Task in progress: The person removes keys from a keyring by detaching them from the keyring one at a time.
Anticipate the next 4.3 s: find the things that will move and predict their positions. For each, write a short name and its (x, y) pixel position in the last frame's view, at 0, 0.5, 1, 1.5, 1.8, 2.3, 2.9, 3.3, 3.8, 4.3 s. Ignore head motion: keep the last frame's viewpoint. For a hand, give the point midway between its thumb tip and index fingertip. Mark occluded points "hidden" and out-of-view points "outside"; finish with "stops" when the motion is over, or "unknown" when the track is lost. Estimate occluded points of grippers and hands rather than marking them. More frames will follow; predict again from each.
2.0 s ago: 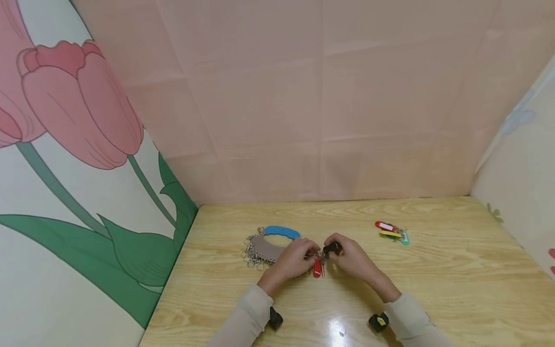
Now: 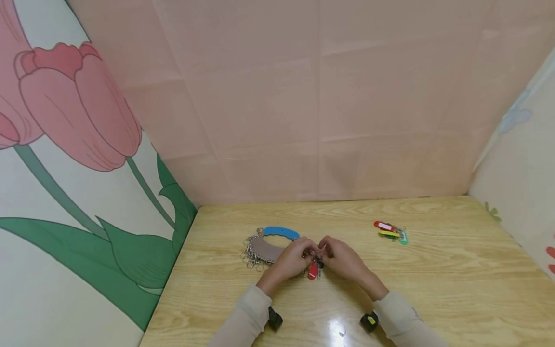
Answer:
key with black tag: (320, 261) (320, 266) (322, 257) (323, 257) (324, 258) (323, 257) (324, 259) (325, 255) (323, 253) (323, 249)
key with red tag: (313, 270) (317, 272) (325, 265) (326, 263) (326, 262) (325, 261) (319, 263) stops

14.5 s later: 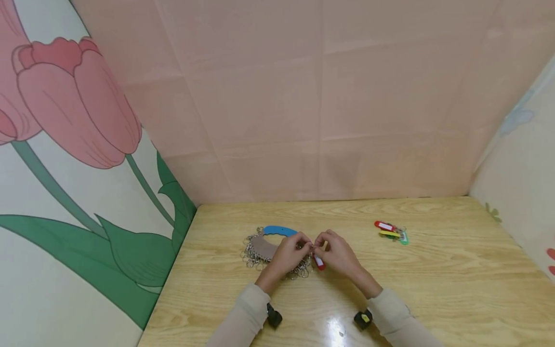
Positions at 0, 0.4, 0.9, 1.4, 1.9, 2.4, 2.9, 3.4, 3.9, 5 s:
key with black tag: hidden hidden hidden hidden hidden (319, 247) (319, 248) (323, 245) (325, 243) (332, 238)
right hand: (325, 249) (324, 249) (325, 249) (325, 248) (327, 247) (330, 245) (333, 243) (336, 240) (338, 238) (344, 231)

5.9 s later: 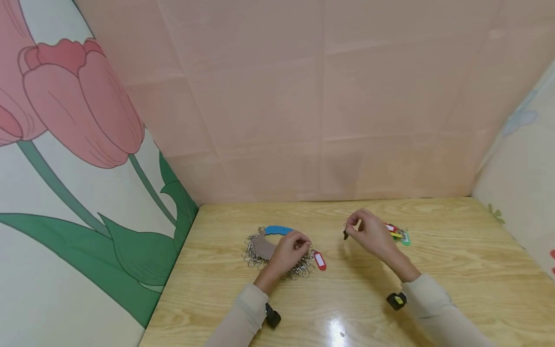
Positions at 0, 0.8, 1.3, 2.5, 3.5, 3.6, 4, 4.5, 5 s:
key with black tag: (346, 234) (353, 230) (360, 229) (373, 233) (379, 238) stops
right hand: (359, 227) (366, 222) (374, 221) (389, 225) (398, 234) (398, 234) (401, 233) (393, 232) (379, 233)

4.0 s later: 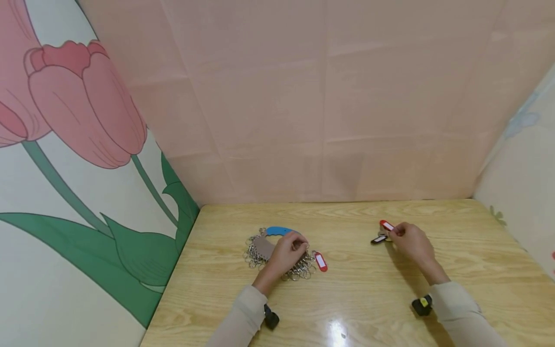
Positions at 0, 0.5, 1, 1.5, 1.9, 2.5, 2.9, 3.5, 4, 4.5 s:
left hand: (318, 245) (317, 245) (316, 244) (318, 247) (320, 252) (325, 255) stops
right hand: (402, 234) (394, 233) (381, 234) (368, 240) (352, 248) (336, 257) (332, 256) stops

